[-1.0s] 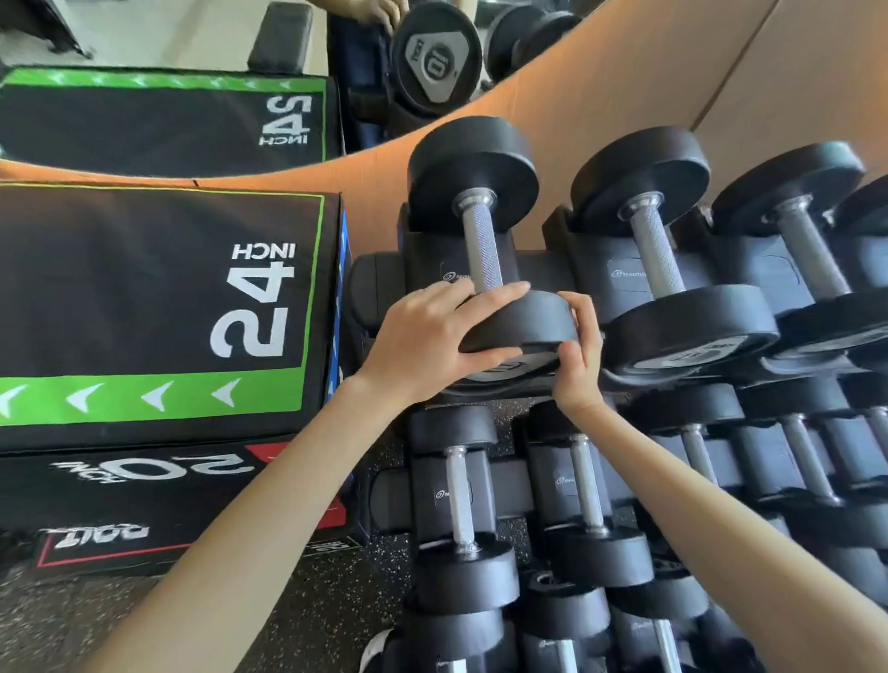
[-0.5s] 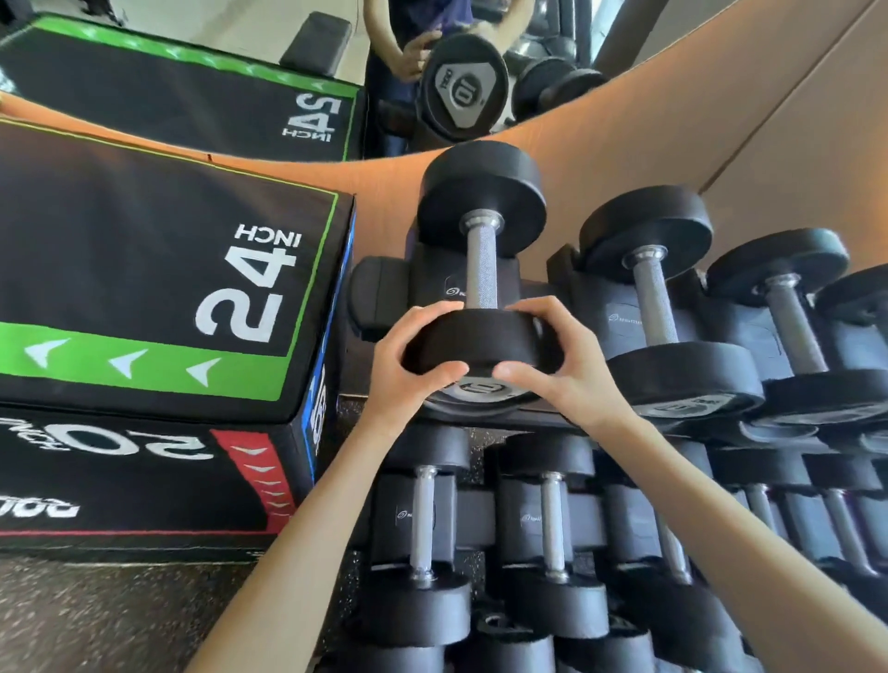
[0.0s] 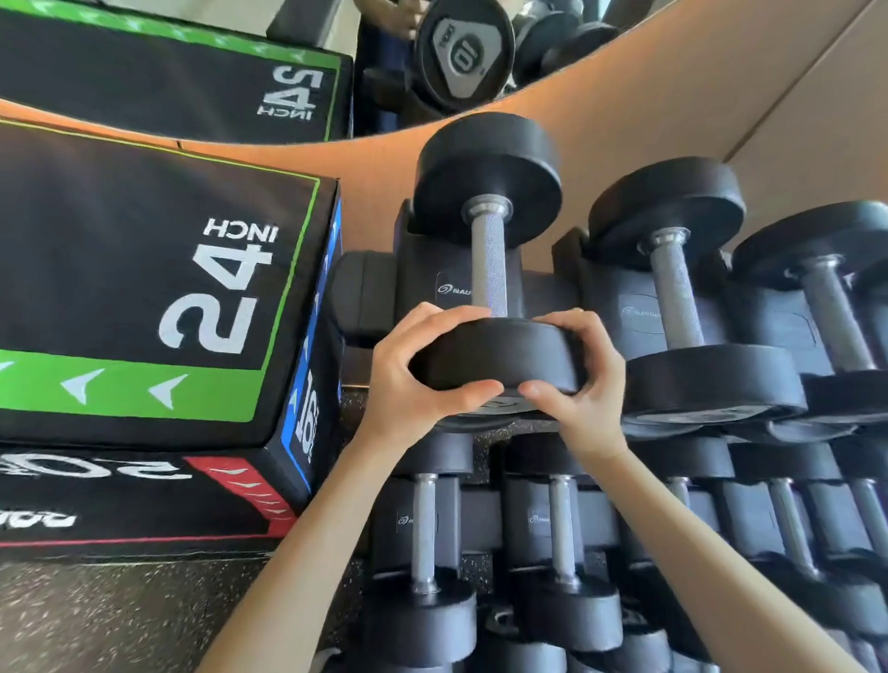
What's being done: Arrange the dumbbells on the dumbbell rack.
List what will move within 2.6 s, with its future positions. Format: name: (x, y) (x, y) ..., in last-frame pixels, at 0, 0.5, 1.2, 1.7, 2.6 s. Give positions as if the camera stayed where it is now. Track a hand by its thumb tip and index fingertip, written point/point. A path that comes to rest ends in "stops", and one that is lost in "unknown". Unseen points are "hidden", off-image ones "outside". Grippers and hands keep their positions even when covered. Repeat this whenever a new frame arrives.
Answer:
left hand: (499, 373)/(489, 313) (559, 380)/(535, 314) (456, 367)/(446, 313) (522, 368)/(503, 307) (460, 353)/(443, 315)
right hand: (522, 366)/(540, 317) (555, 376)/(550, 339) (470, 379)/(489, 302) (556, 350)/(545, 301) (523, 359)/(529, 309)

